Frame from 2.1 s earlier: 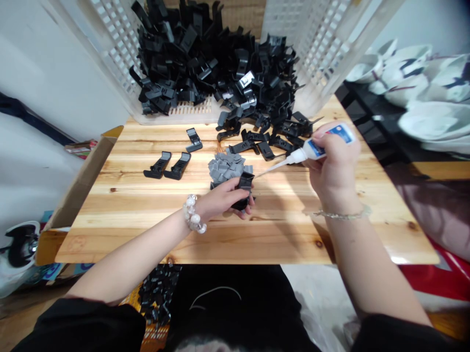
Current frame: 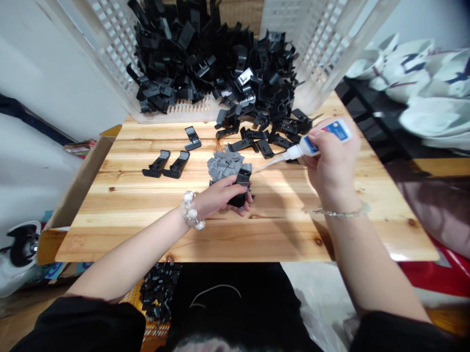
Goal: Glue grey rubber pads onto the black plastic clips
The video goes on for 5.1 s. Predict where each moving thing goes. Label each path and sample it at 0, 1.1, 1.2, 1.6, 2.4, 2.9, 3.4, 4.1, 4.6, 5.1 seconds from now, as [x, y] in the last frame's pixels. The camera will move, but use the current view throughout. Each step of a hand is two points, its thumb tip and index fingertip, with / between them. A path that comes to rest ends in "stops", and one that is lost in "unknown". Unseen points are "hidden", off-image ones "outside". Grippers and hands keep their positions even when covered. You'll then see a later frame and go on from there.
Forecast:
white glue bottle with blue label: [319, 141] [317, 140] [316, 140] [315, 141] [291, 136] [259, 165] [262, 166] [267, 165] [262, 170] [260, 172]
black plastic clip: [240, 189] [240, 188] [240, 188] [240, 189] [229, 173] [234, 181] [236, 182] [239, 187] stops
left hand: [248, 187]/[251, 186] [250, 187]/[251, 186] [248, 186]/[251, 185] [247, 188]/[250, 188] [240, 169]/[239, 170] [247, 178]/[243, 179] [249, 184]/[243, 182] [250, 188]/[247, 184] stops
right hand: [307, 131]/[319, 137] [312, 130]/[321, 136] [311, 131]/[319, 136] [309, 134]/[319, 135] [296, 132]/[292, 135] [249, 176]/[249, 165] [241, 178]/[247, 172] [248, 169]/[252, 169] [248, 171]/[250, 173] [248, 171]/[249, 174]

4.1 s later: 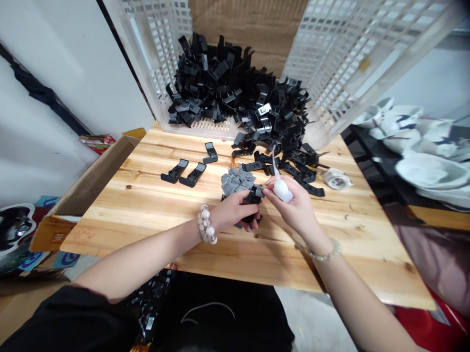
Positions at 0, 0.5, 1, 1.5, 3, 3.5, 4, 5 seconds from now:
white glue bottle with blue label: [282, 190] [276, 194] [274, 194] [272, 196] [278, 192] stops
left hand: [262, 207]/[260, 204] [262, 210]/[260, 207] [263, 210]/[261, 207] [262, 210]/[259, 206] [260, 200]/[261, 209] [257, 201]/[262, 211] [259, 201]/[262, 211] [256, 198]/[260, 212]

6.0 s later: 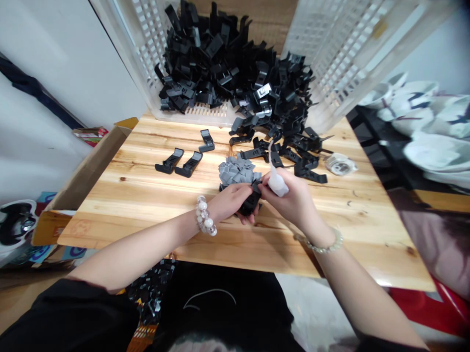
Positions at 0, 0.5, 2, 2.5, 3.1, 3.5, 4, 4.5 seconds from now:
white glue bottle with blue label: [277, 182] [278, 175] [276, 180] [283, 177] [278, 185] [298, 169] stops
left hand: [254, 190]/[258, 200] [254, 187]/[262, 197] [260, 201]/[259, 201] [258, 193]/[258, 194] [262, 202]/[267, 215] [258, 187]/[265, 204] [252, 184]/[257, 206] [255, 185]/[264, 204]
right hand: [262, 186]/[265, 185] [258, 185]/[266, 180] [260, 187]/[265, 185] [262, 183]/[270, 181] [254, 194]/[263, 189] [276, 170]/[286, 170] stops

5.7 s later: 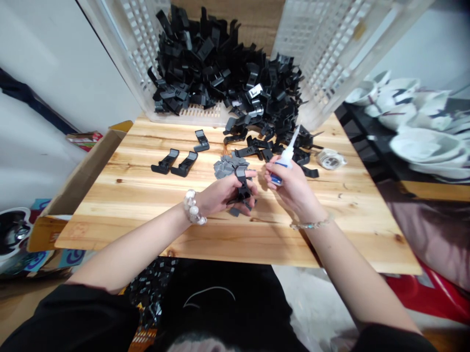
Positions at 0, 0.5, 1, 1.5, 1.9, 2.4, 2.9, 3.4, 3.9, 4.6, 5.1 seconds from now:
white glue bottle with blue label: [283, 165] [276, 169] [261, 180] [255, 179] [271, 166] [308, 147] [322, 147] [307, 157] stops
black plastic clip: [242, 187] [246, 179] [240, 169] [236, 169] [236, 168] [238, 165] [234, 160] stops
grey rubber pad: [240, 172] [243, 175] [246, 177] hidden hidden hidden [231, 173] stops
left hand: [247, 183]/[259, 180] [247, 183]/[249, 177] [245, 171]/[240, 175] [249, 175]/[245, 173] [242, 178]/[241, 175] [245, 177]/[241, 170] [240, 178]/[235, 164] [240, 176]/[234, 162] [240, 177]/[234, 162] [240, 173]/[237, 163] [237, 172]/[235, 167]
right hand: [265, 166]/[273, 164] [258, 174]/[263, 169] [245, 182]/[250, 179] [238, 190]/[243, 184] [253, 175]/[260, 161] [311, 139]/[309, 147] [327, 139]/[328, 151] [304, 152]/[311, 154] [298, 152]/[305, 156] stops

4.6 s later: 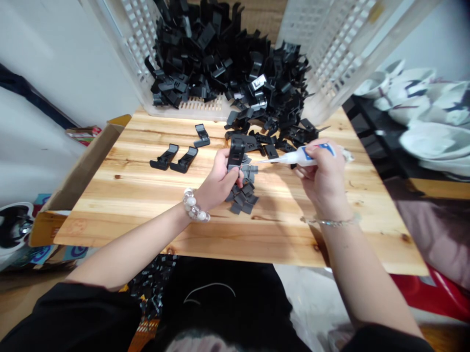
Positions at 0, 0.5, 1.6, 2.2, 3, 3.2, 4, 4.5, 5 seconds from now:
white glue bottle with blue label: [311, 155] [311, 156] [314, 156] [316, 155] [321, 154] stops
right hand: [304, 149]/[313, 152] [303, 151]/[311, 152] [305, 147]/[316, 151] [308, 150]/[318, 151] [317, 148]/[328, 152] stops

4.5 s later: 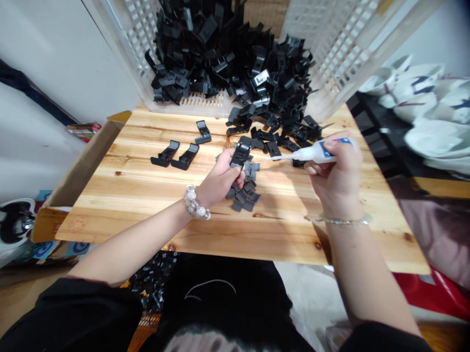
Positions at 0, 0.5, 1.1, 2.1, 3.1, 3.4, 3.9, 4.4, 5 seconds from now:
white glue bottle with blue label: [326, 151] [326, 151] [326, 151] [327, 151] [327, 150] [329, 150] [330, 151] [337, 150] [335, 150]
black plastic clip: [240, 154] [240, 155] [241, 155] [243, 155] [247, 155] [244, 162] [247, 163] [191, 136] [175, 151]
grey rubber pad: [236, 165] [236, 165] [237, 166] [238, 167] [238, 169] [237, 171] [215, 146] [193, 122] [180, 144]
left hand: [243, 168]/[243, 157] [243, 170]/[244, 158] [243, 170]/[244, 159] [245, 171]/[244, 160] [245, 169]/[249, 160] [240, 168]/[250, 161] [240, 176]/[251, 168] [187, 122]/[187, 120] [220, 154]/[219, 155]
right hand: [323, 147]/[332, 148] [323, 147]/[332, 148] [324, 144]/[333, 148] [323, 145]/[332, 149] [323, 145]/[333, 149] [325, 146]/[334, 148] [327, 146]/[336, 148] [330, 144]/[343, 147] [329, 144]/[338, 147]

